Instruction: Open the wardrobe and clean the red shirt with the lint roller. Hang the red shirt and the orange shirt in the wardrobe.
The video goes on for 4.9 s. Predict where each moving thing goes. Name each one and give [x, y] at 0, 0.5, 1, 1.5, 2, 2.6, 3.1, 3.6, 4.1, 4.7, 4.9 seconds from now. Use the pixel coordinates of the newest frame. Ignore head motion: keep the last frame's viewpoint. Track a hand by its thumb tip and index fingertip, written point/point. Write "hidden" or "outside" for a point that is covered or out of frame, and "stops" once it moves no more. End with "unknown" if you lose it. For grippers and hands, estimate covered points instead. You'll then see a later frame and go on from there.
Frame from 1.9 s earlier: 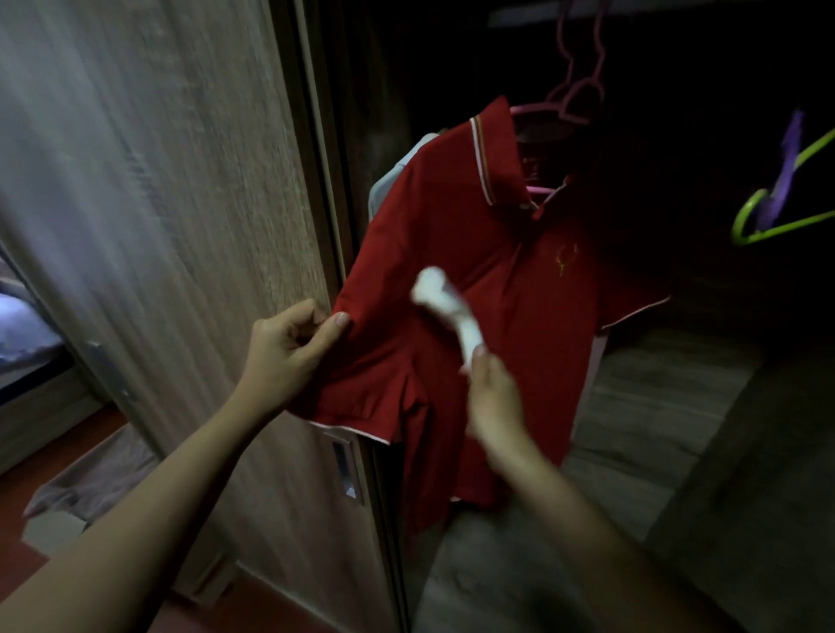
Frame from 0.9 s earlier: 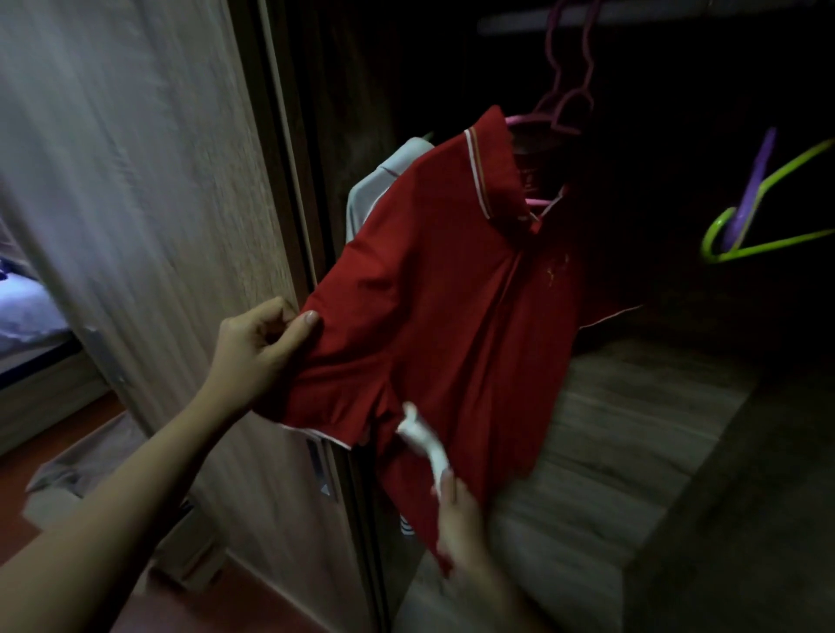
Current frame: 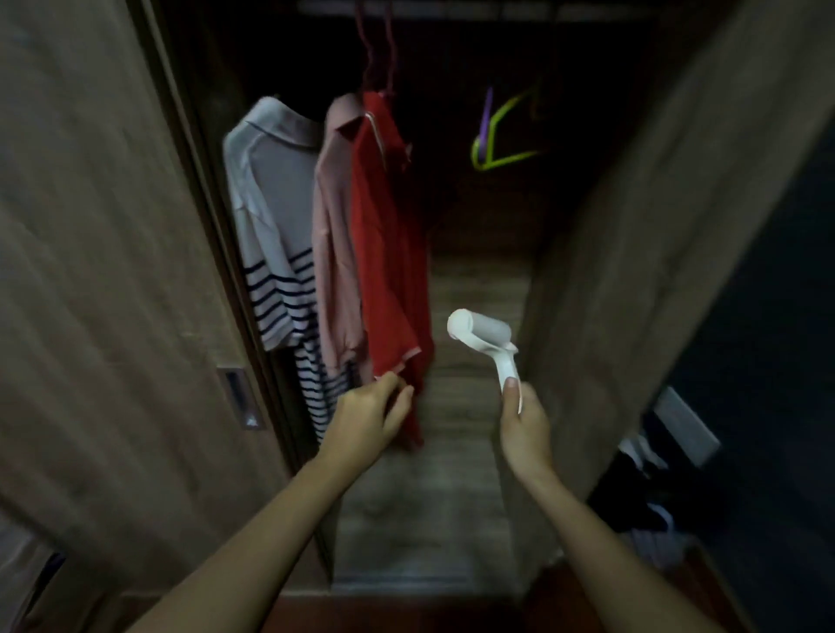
white lint roller: [488, 342] outside hidden hidden hidden hidden hidden hidden hidden hidden hidden
red polo shirt with white trim: [389, 261] [422, 147] stops
left hand: [409, 389]/[399, 396] outside/[729, 629] outside outside outside outside outside outside outside outside outside
right hand: [510, 380]/[499, 397] outside unknown

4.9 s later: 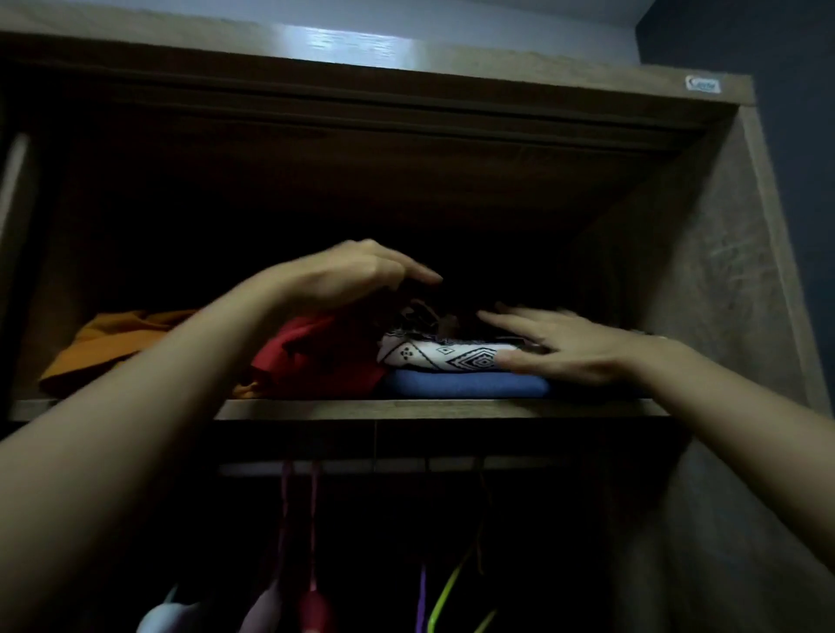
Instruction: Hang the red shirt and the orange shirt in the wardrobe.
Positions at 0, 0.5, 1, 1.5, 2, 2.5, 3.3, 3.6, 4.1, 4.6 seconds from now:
red polo shirt with yellow trim: [317, 359] [325, 336] [311, 254] hidden hidden hidden hidden hidden hidden hidden
black and white patterned folded cloth: [476, 352] [524, 360] stops
left hand: [408, 304]/[433, 280] [321, 318]/[345, 265] [254, 226]/[249, 145] outside unknown
right hand: [484, 360]/[472, 314] [416, 449]/[396, 353] [371, 389]/[445, 232] unknown

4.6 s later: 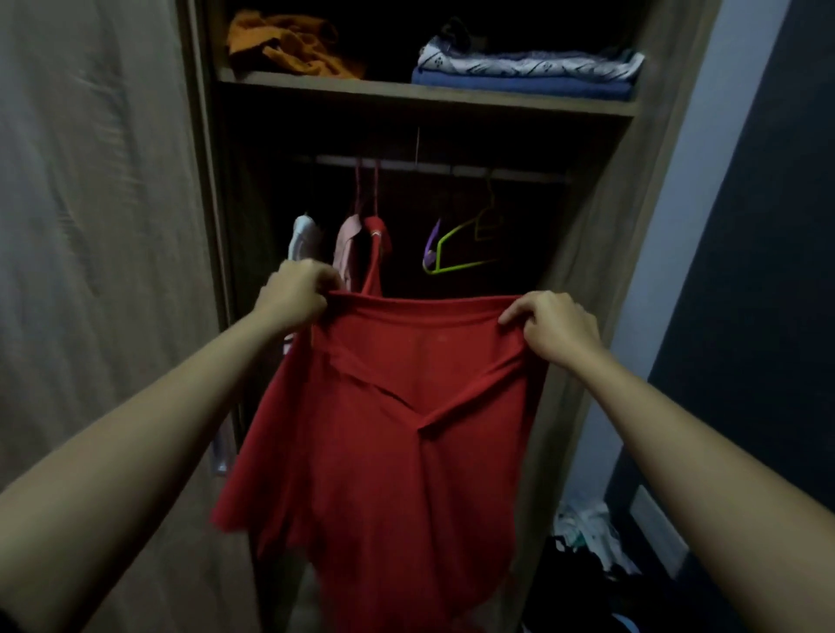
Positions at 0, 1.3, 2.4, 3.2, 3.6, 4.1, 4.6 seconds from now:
red polo shirt with yellow trim: [404, 463] [530, 376] stops
purple plastic hanger: [432, 245] [448, 229] [479, 220] [470, 207] [469, 209] [462, 218] [469, 246]
left hand: [315, 303]/[348, 292] [455, 204]/[459, 217] [484, 237]/[478, 199] [478, 223]/[472, 202] [476, 220]/[474, 222] [468, 230]/[453, 214] [474, 218]/[468, 215]
right hand: [536, 316]/[499, 310] [569, 278]/[568, 266] [570, 281]/[564, 265] stops

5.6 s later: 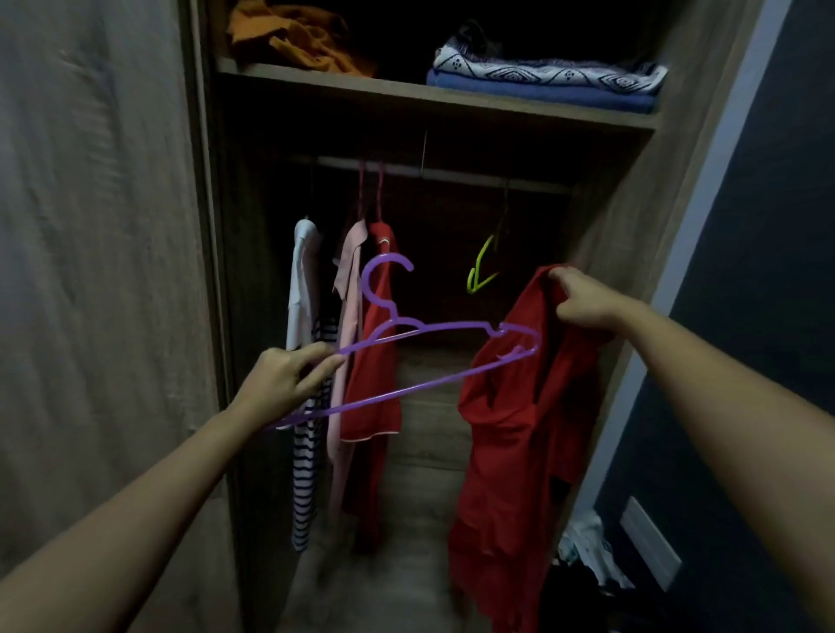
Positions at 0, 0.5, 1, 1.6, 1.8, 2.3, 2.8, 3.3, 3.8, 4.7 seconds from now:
red polo shirt with white trim: [374, 372] [374, 372] [374, 372] [374, 372] [374, 372] [374, 372] [374, 372] [374, 372] [384, 287] [384, 286]
red polo shirt with yellow trim: [515, 450] [528, 532] [509, 587] [457, 618] [449, 592] [444, 582] [409, 557] [444, 470] [460, 353] [429, 282]
purple plastic hanger: [404, 346] [442, 305] [486, 421] [493, 399] [459, 374] [471, 361] [455, 360] [476, 285] [461, 238] [437, 183]
left hand: [347, 352]/[342, 356] [469, 399]/[461, 366] [337, 450]/[363, 441] [390, 393]/[379, 380] [367, 371]/[366, 371] [349, 366]/[344, 366] [374, 360]/[356, 355] [443, 287]/[423, 296] [412, 276]/[393, 242] [402, 178]/[387, 141]
right hand: [552, 314]/[535, 286] [484, 285]/[497, 278] [533, 424]/[544, 413] [550, 389]/[557, 385] [595, 390]/[587, 411] [588, 384]/[593, 397] [501, 362]/[502, 345] [450, 315]/[450, 326] [456, 262]/[452, 262] [430, 183]/[439, 170]

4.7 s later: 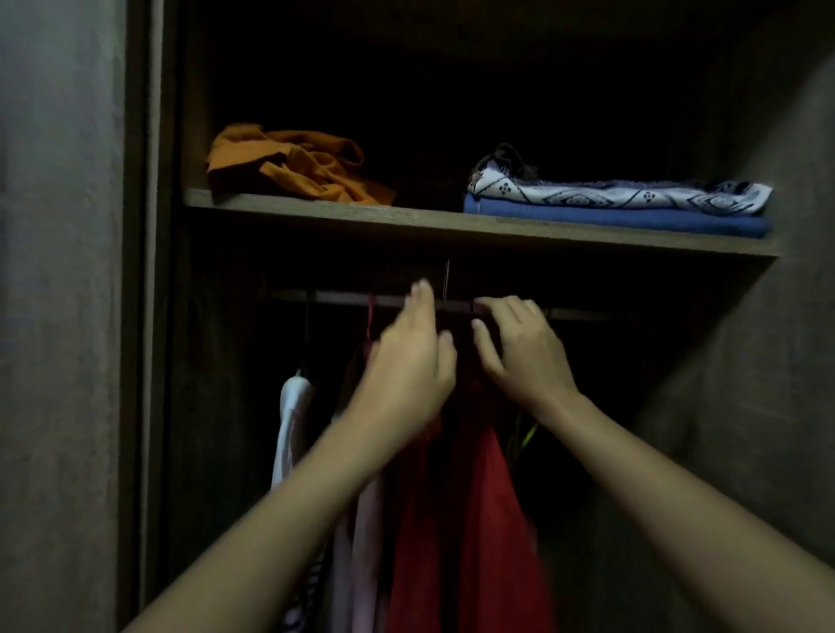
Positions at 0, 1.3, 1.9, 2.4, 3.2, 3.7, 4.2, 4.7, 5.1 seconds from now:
orange t-shirt: [294, 166] [368, 174] outside outside hidden hidden outside outside outside
lime green plastic hanger: [524, 439] [524, 439] [524, 439] [524, 439] [524, 439] [524, 439] [524, 439] [524, 439] [627, 428]
left hand: [447, 325]/[420, 273] [343, 160]/[347, 102] outside outside outside outside outside [578, 546]/[569, 518] [623, 385]/[592, 398]
right hand: [474, 322]/[482, 303] [442, 201]/[501, 84] outside outside outside outside outside [753, 543]/[708, 493] [741, 559]/[704, 483]

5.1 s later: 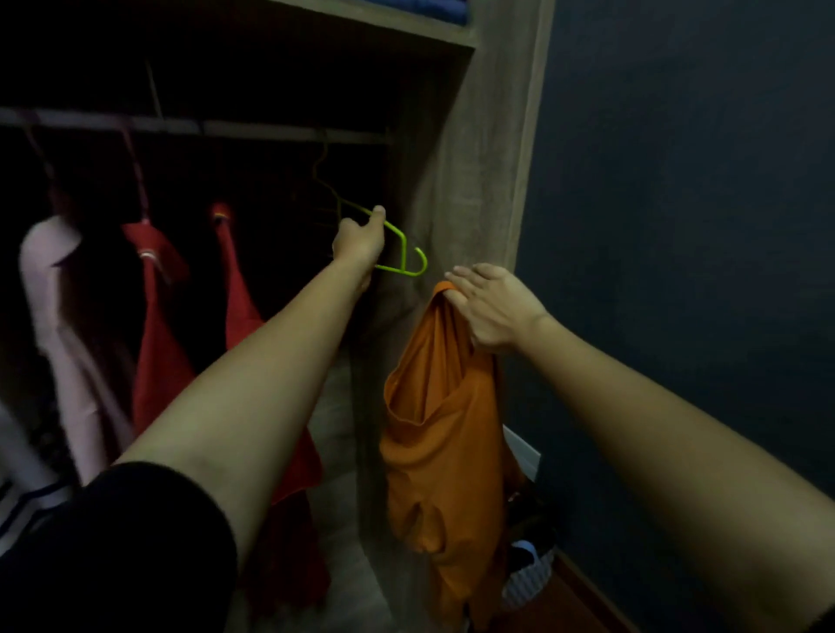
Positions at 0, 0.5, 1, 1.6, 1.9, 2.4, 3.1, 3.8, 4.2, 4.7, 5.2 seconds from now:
orange t-shirt: [446, 450] [460, 446] [459, 432] [451, 490] [454, 538] outside outside outside outside outside outside
lime green plastic hanger: [378, 241] [401, 228] [352, 212] [229, 371] [351, 386] [353, 364] [458, 424] [340, 423] [386, 402] [336, 450] [380, 324]
left hand: [383, 209]/[365, 229] [409, 203]/[403, 196] [355, 220]/[361, 202] [33, 420]/[73, 411] [220, 448]/[248, 447] [395, 585]/[356, 558] [266, 544]/[251, 539] [160, 487]/[178, 454] [101, 531]/[118, 461] [106, 572]/[91, 593] [397, 419]/[354, 428]
right hand: [458, 321]/[440, 276] [470, 314]/[456, 274] [469, 306]/[453, 269] [458, 323]/[439, 279] [391, 363]/[330, 301] [428, 287]/[399, 267] [526, 402]/[489, 371] [537, 408]/[549, 455] [532, 391]/[521, 431] [364, 491]/[336, 438] [378, 338]/[366, 364]

